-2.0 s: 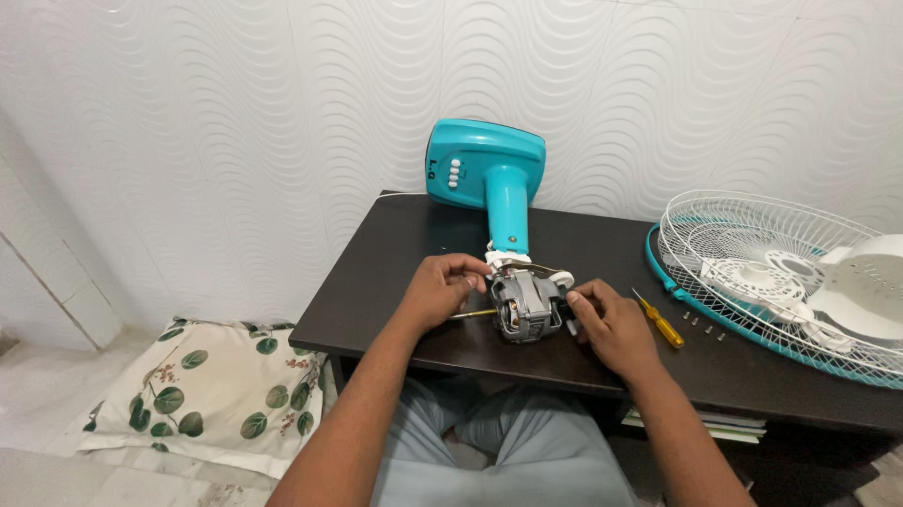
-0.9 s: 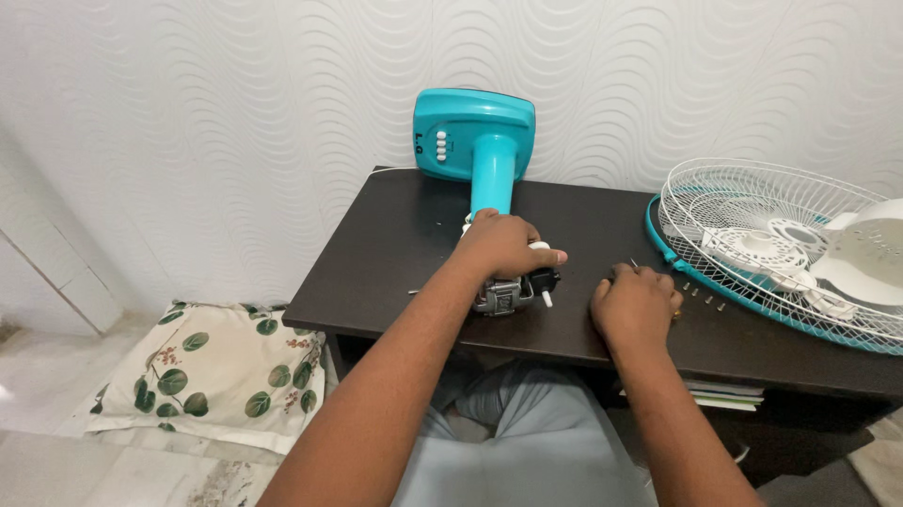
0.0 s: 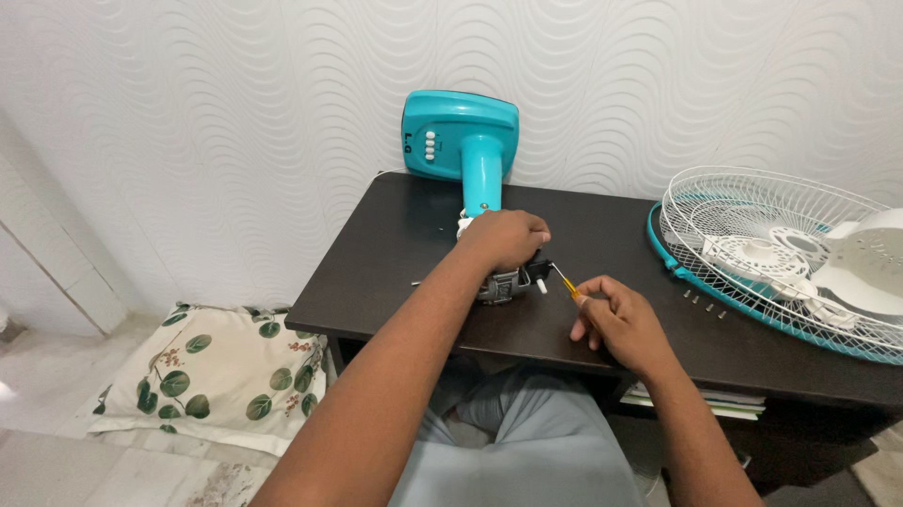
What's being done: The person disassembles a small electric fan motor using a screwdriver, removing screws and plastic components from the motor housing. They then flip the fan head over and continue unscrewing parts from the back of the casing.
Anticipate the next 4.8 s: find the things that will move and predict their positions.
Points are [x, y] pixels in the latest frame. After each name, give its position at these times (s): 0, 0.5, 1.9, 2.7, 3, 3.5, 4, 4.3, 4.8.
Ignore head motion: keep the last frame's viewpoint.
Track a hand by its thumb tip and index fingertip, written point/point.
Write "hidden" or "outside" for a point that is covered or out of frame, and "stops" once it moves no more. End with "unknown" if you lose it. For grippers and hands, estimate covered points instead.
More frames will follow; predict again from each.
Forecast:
yellow-handled screwdriver: [576, 293] [578, 298] [577, 302] [577, 304] [577, 304] [580, 305] [582, 307] [582, 304] [576, 311]
left hand: [548, 238]/[545, 236] [564, 265]/[544, 245] [560, 261]/[544, 249] [561, 263]/[544, 249] [561, 264]/[543, 252] [564, 268]/[546, 256] stops
right hand: [583, 297]/[576, 300] [579, 311]/[587, 308] [576, 313]/[586, 310] [574, 312]/[585, 310] [587, 294]/[574, 309] [581, 306]/[576, 319] [577, 301]/[582, 309] [576, 306]/[582, 296] [589, 317]/[577, 307]

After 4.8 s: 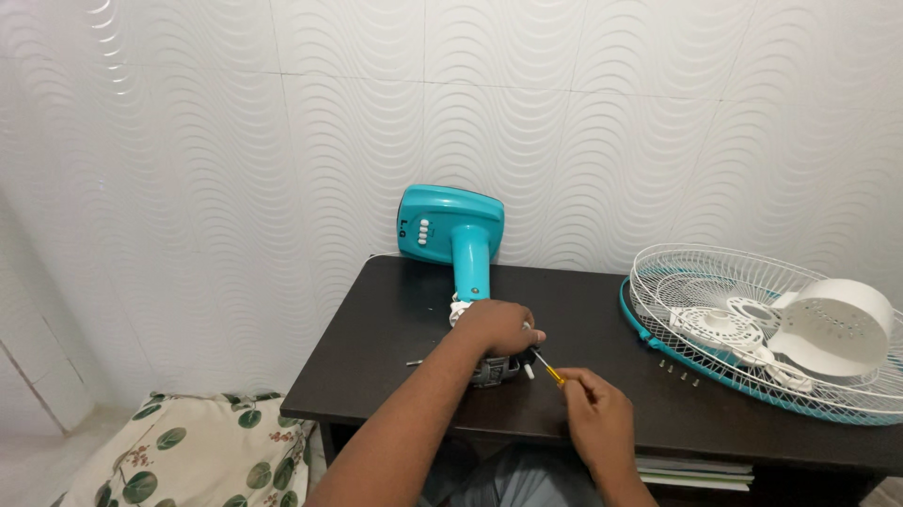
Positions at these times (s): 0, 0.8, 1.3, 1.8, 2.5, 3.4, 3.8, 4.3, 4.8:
right hand: [571, 384]/[559, 374] [579, 378]/[557, 375] [574, 376]/[556, 372] [570, 377]/[549, 372] [558, 384]/[558, 376] [547, 377]/[549, 371] [562, 376]/[560, 369] stops

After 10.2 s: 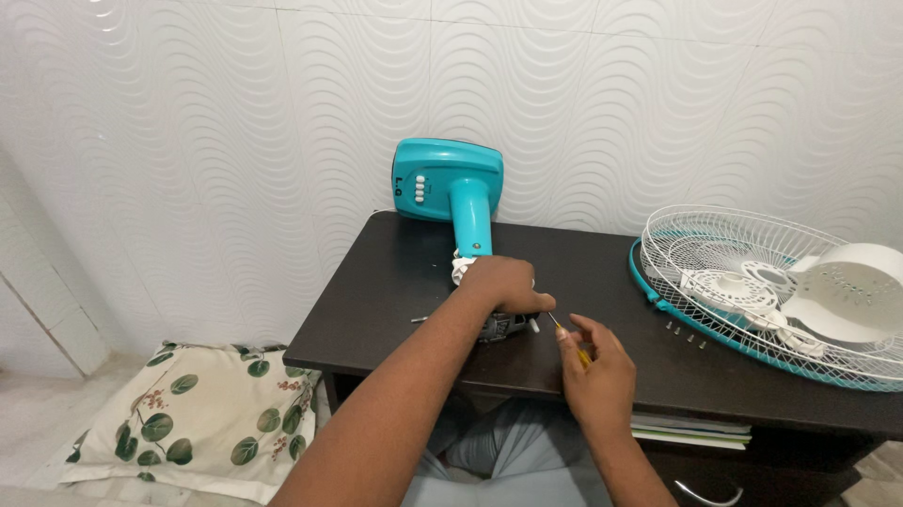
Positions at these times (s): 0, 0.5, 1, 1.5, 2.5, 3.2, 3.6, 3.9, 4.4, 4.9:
yellow-handled screwdriver: [574, 346] [565, 343] [564, 339] [562, 341] [564, 319] hidden hidden hidden [573, 336] [573, 336]
left hand: [547, 307]/[518, 297] [547, 307]/[520, 291] [542, 290]/[516, 297] [541, 290]/[520, 294] [536, 282]/[520, 290] stops
right hand: [563, 335]/[574, 322] [557, 343]/[568, 325] [555, 343]/[562, 326] [555, 339]/[559, 328] [561, 322]/[565, 304] [539, 311]/[556, 305] [543, 310]/[550, 305] [543, 311]/[548, 307] [632, 314]/[639, 303] [728, 367]/[732, 355]

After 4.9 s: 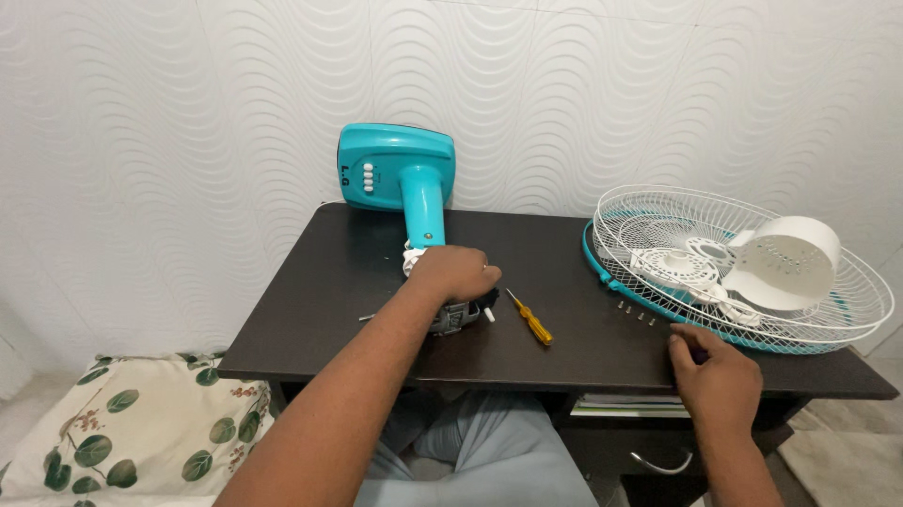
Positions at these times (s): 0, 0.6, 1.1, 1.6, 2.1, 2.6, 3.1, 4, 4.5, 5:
yellow-handled screwdriver: [531, 318] [531, 318] [531, 318] [531, 318] [531, 318] [535, 319] [510, 330] [495, 329] [507, 329] [510, 328]
left hand: [490, 272]/[475, 278] [490, 274]/[475, 282] [490, 274]/[475, 282] [490, 275]/[474, 280] [502, 313]/[473, 281] [489, 295]/[474, 260] stops
right hand: [674, 340]/[678, 328] [647, 364]/[659, 347] [637, 349]/[661, 328] [638, 353]/[661, 330] [588, 380]/[605, 374] [536, 322]/[547, 320] [520, 336]/[510, 330] [493, 345]/[493, 320] [499, 328]/[507, 323] [503, 325]/[508, 324]

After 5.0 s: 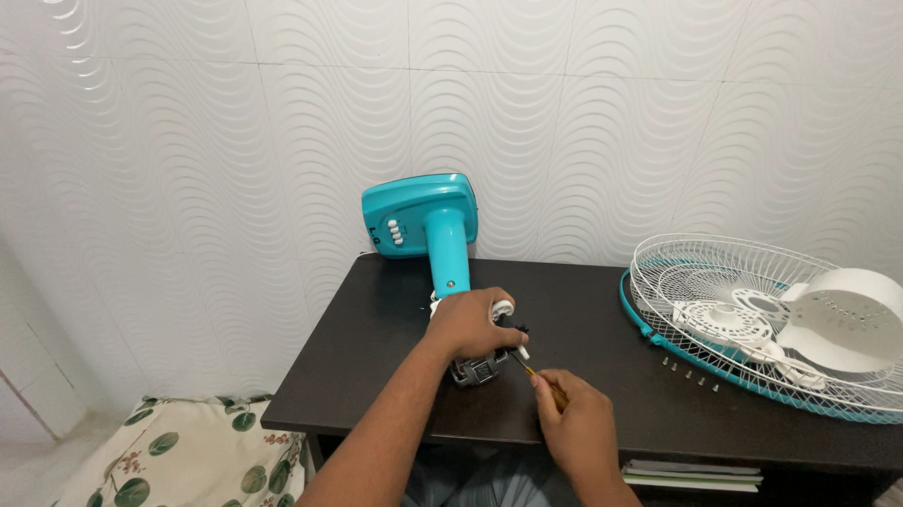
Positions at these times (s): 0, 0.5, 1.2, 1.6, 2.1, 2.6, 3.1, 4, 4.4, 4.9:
yellow-handled screwdriver: [542, 382] [541, 386] [539, 385] [537, 380] [540, 384] [538, 382] [537, 380] [530, 360] [531, 356] [539, 378]
right hand: [535, 377]/[540, 376] [534, 378]/[539, 378] [532, 382]/[535, 375] [531, 385]/[540, 376] [532, 384]/[535, 378] [530, 385]/[532, 372] [530, 381]/[530, 368] [519, 362]/[526, 352] [510, 352]/[519, 355] [544, 359]/[548, 361]

